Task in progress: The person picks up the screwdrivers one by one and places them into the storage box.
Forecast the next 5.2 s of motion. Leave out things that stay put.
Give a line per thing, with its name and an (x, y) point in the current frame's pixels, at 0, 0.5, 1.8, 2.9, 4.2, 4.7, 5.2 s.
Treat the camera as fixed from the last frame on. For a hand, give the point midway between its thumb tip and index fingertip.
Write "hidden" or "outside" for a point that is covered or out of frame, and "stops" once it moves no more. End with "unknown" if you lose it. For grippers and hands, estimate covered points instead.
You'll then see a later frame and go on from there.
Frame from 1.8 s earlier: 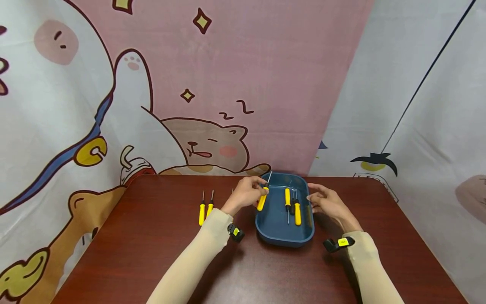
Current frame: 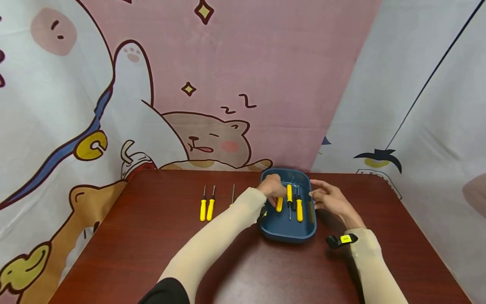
left hand: (287, 190) (289, 195) (291, 199) (295, 193) (298, 184) (288, 180) (276, 179)

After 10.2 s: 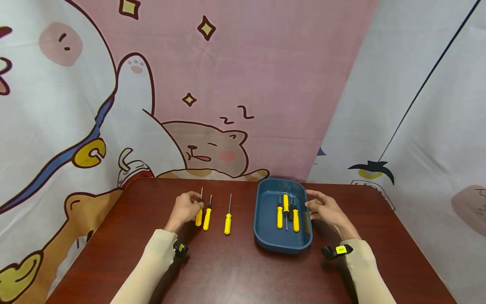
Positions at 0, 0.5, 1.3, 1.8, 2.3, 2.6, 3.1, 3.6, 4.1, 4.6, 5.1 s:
yellow-handled screwdriver: (200, 210) (206, 208) (220, 204) (232, 202) (244, 200) (251, 199) (261, 199) (268, 201) (271, 203) stops
left hand: (207, 201) (213, 198) (228, 194) (240, 192) (252, 191) (260, 191) (270, 191) (278, 192) (280, 195) (281, 201) (281, 195)

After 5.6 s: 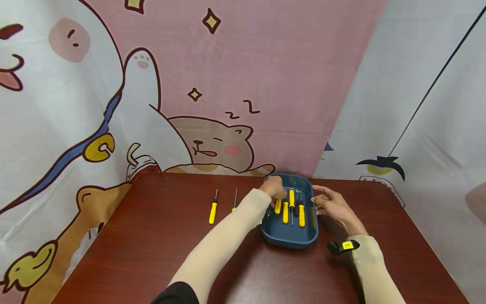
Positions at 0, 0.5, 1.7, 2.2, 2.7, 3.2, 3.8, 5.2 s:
left hand: (289, 193) (289, 193) (290, 195) (292, 192) (299, 194) (305, 191) (305, 190) (265, 182)

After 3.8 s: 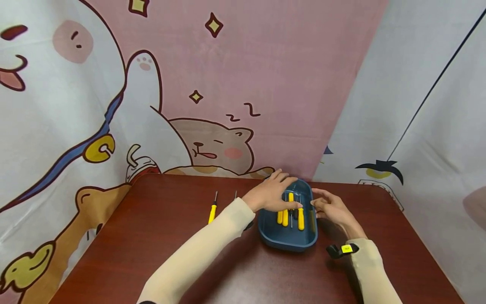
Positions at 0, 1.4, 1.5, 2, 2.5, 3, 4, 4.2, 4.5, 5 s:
yellow-handled screwdriver: (213, 209) (213, 209) (213, 209) (213, 209) (213, 209) (215, 213) (215, 211) (215, 211) (216, 208) (220, 202)
left hand: (305, 192) (265, 184) (262, 184) (248, 187) (233, 193) (223, 204) (221, 207) (221, 207) (221, 204) (225, 198)

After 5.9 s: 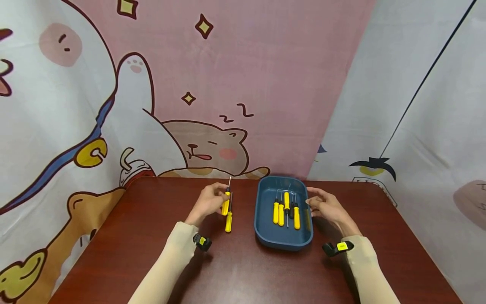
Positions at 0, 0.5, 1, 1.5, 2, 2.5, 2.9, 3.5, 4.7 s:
yellow-handled screwdriver: (227, 198) (237, 198) (247, 196) (257, 195) (263, 195) (269, 199) (271, 200) (271, 204) (271, 209)
left hand: (234, 193) (244, 193) (255, 192) (264, 191) (271, 191) (276, 192) (278, 199) stops

